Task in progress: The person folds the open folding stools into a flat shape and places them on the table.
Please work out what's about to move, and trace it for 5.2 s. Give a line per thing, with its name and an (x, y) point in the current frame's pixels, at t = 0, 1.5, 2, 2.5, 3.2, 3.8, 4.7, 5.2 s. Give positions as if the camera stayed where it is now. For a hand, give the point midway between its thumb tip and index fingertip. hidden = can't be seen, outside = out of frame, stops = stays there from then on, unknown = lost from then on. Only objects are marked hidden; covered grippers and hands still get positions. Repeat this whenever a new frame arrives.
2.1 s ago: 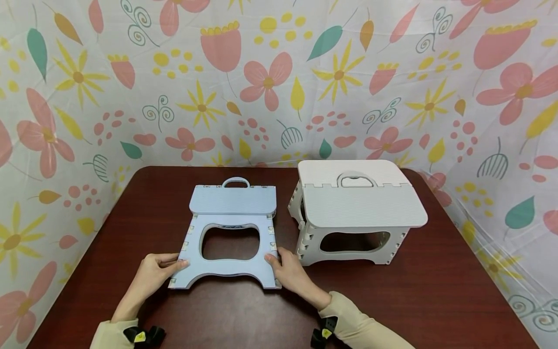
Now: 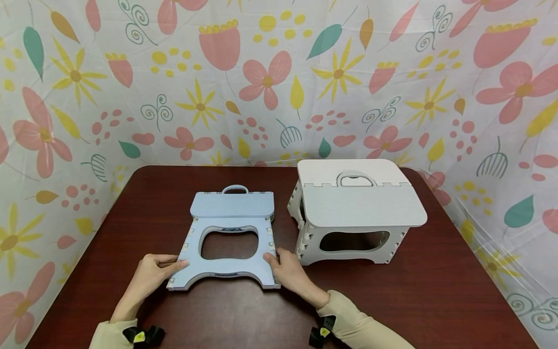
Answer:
left hand: (194, 258) (194, 263) (195, 265) (196, 264) (201, 231) (235, 236) (260, 245) (268, 247)
right hand: (276, 257) (279, 260) (279, 262) (279, 260) (273, 255) (281, 270) (314, 280) (328, 287)

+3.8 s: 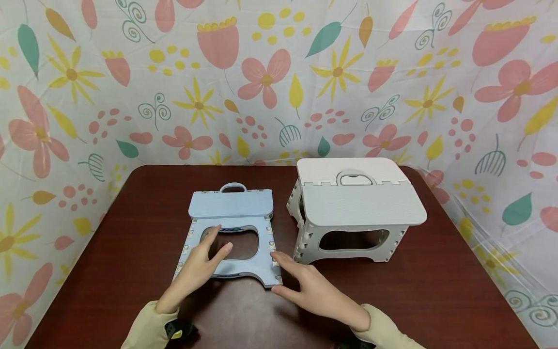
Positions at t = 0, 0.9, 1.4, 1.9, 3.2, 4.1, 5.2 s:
left hand: (234, 236) (260, 244) (268, 246) (275, 247) (288, 239) (310, 242) (319, 237)
right hand: (281, 269) (314, 279) (328, 286) (343, 284) (393, 266) (396, 242) (385, 239)

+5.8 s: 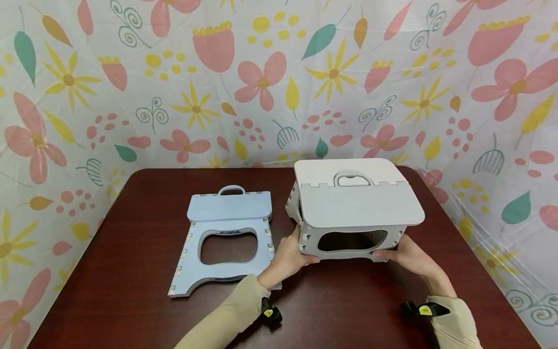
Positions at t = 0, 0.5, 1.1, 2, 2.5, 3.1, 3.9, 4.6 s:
left hand: (319, 240) (322, 240) (322, 242) (322, 243) (324, 247) stops

